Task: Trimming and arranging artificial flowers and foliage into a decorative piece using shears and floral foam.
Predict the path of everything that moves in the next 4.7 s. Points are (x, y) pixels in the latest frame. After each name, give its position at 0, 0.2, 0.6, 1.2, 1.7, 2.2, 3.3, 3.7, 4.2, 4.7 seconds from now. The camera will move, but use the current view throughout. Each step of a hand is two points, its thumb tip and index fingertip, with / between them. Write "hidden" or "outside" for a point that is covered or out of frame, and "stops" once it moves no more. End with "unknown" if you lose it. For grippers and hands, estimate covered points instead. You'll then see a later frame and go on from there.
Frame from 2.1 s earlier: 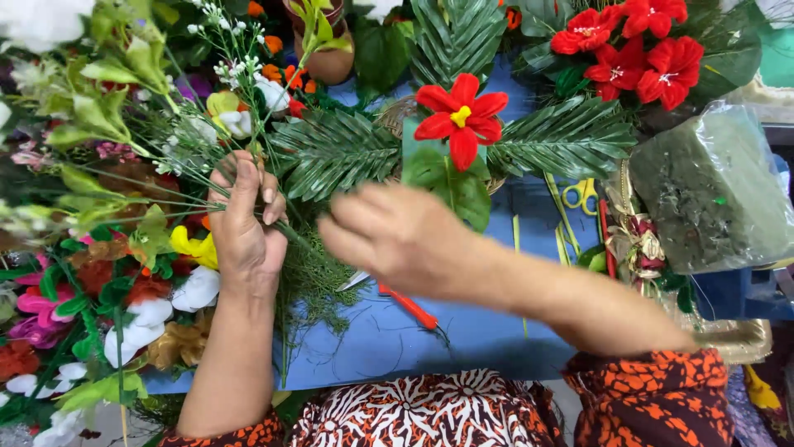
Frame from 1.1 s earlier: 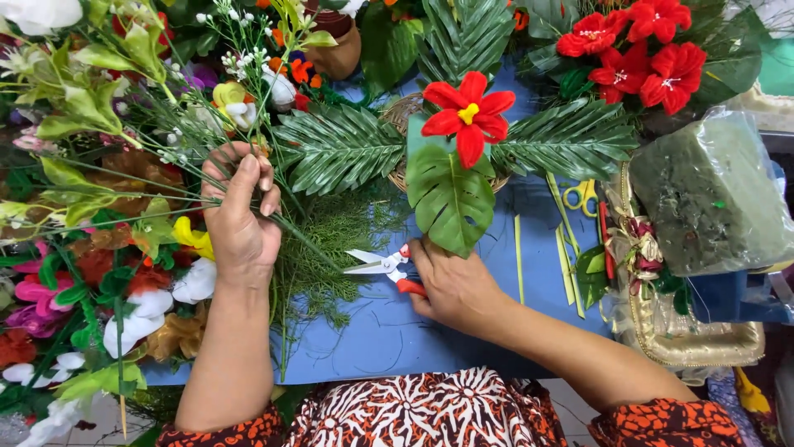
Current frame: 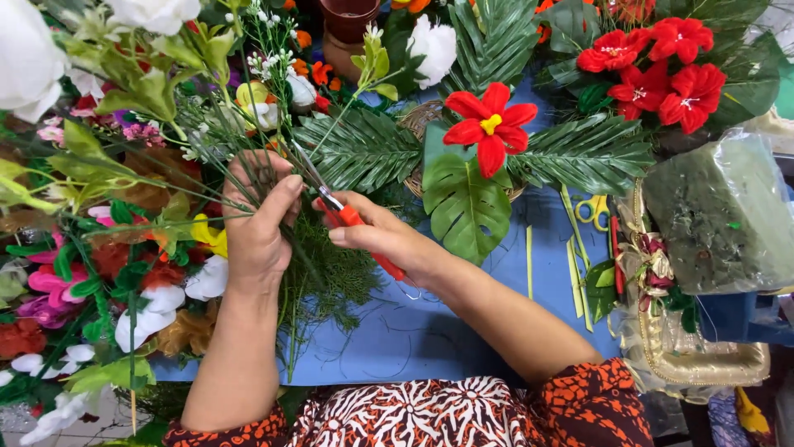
red-handled shears: (333, 204) (334, 192) (330, 189) (326, 186) (320, 192) (310, 193) (322, 183) (324, 187) (321, 194) (323, 195)
bunch of artificial white roses with green stems: (186, 99) (189, 98) (184, 103) (199, 106) (198, 103) (190, 99) (196, 98) (201, 103) (209, 111) (207, 112)
left hand: (297, 176)/(284, 166) (299, 180)/(288, 167) (296, 174)/(282, 163) (297, 179)/(289, 164) (289, 183)/(284, 167) (286, 185)/(283, 164) (277, 175)/(230, 146) (331, 257)/(256, 214) (369, 261)/(336, 226) (369, 258)/(337, 235)
right hand: (333, 237)/(318, 201) (325, 223)/(315, 192) (320, 224)/(309, 198) (314, 231)/(317, 194) (312, 231)/(317, 205) (310, 225)/(311, 218) (307, 210)/(310, 209) (300, 218)/(311, 219) (297, 227)/(305, 218) (290, 229)/(307, 222)

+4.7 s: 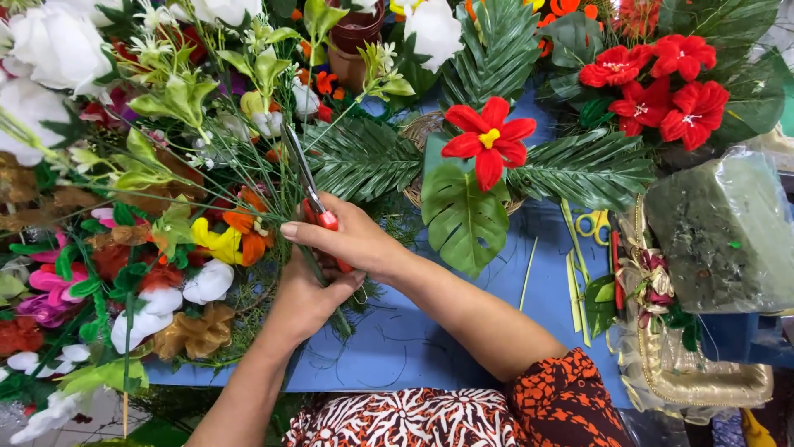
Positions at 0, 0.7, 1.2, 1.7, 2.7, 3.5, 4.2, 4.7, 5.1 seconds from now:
red-handled shears: (315, 205) (321, 205) (319, 205) (317, 208) (314, 207) (327, 201) (357, 190) (365, 186) (351, 195)
bunch of artificial white roses with green stems: (211, 118) (212, 112) (211, 116) (207, 119) (198, 118) (203, 93) (207, 64) (226, 69) (229, 84)
left hand: (366, 266)/(336, 242) (378, 278)/(311, 208) (373, 271)/(319, 218) (373, 270)/(321, 228) (370, 271)/(327, 229) (285, 186)/(292, 162) (306, 160)/(292, 142) (327, 172)/(310, 138) (315, 182)/(303, 143)
right hand: (288, 234)/(306, 228) (285, 226)/(305, 227) (293, 229)/(313, 230) (295, 233)/(309, 234) (294, 234)/(310, 231) (308, 229)/(325, 226) (332, 227)/(333, 193) (337, 222)/(337, 159) (327, 222)/(333, 174)

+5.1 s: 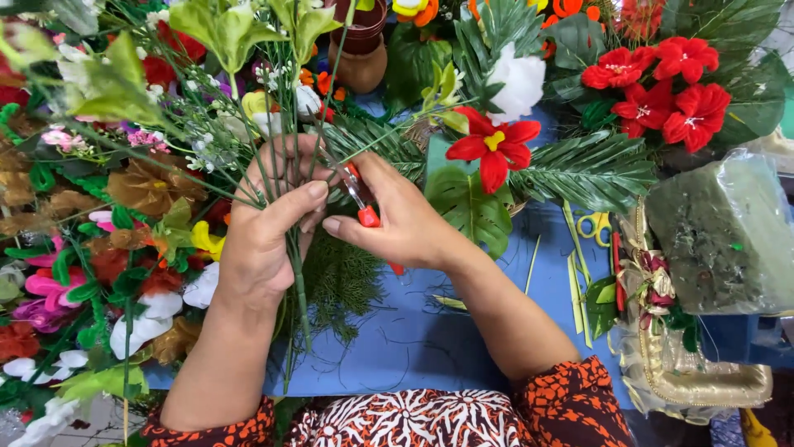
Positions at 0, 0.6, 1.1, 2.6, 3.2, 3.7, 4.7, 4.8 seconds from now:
red-handled shears: (357, 199) (339, 186) (340, 186) (352, 194) (345, 194) (347, 194) (338, 194) (338, 193)
bunch of artificial white roses with green stems: (236, 87) (260, 89) (265, 87) (244, 80) (238, 81) (248, 76) (249, 89) (244, 88)
left hand: (323, 186)/(310, 146) (312, 189)/(318, 150) (315, 181)/(321, 151) (320, 187)/(314, 157) (316, 185)/(309, 153) (317, 178)/(315, 147) (395, 280)/(333, 218) (393, 280)/(341, 223)
right hand: (334, 226)/(339, 177) (336, 224)/(349, 183) (341, 221)/(349, 184) (328, 222)/(331, 182) (321, 216)/(334, 203) (332, 216)/(345, 210) (318, 213)/(329, 216) (317, 214)/(328, 217)

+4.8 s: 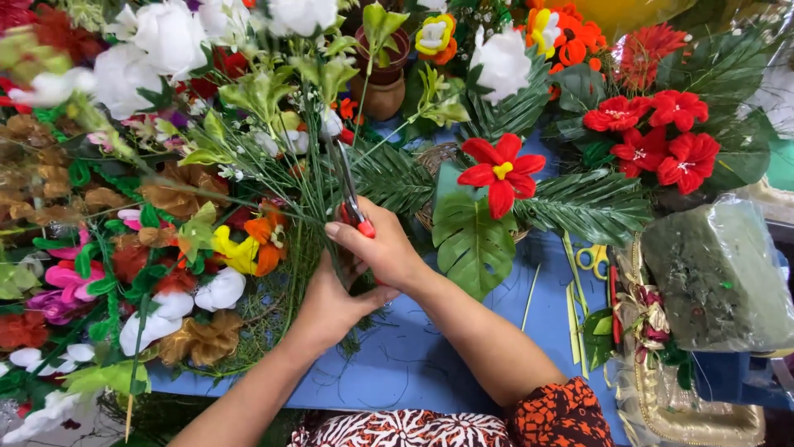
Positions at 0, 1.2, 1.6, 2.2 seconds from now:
red-handled shears: (351, 207) (346, 210) (361, 258) (542, 290)
left hand: (398, 294)/(351, 237) (386, 279)/(355, 249) (365, 280)/(333, 223) (322, 217)/(335, 204)
right hand: (330, 225)/(340, 229) (327, 230)/(346, 231) (323, 278)/(333, 234) (513, 320)/(532, 267)

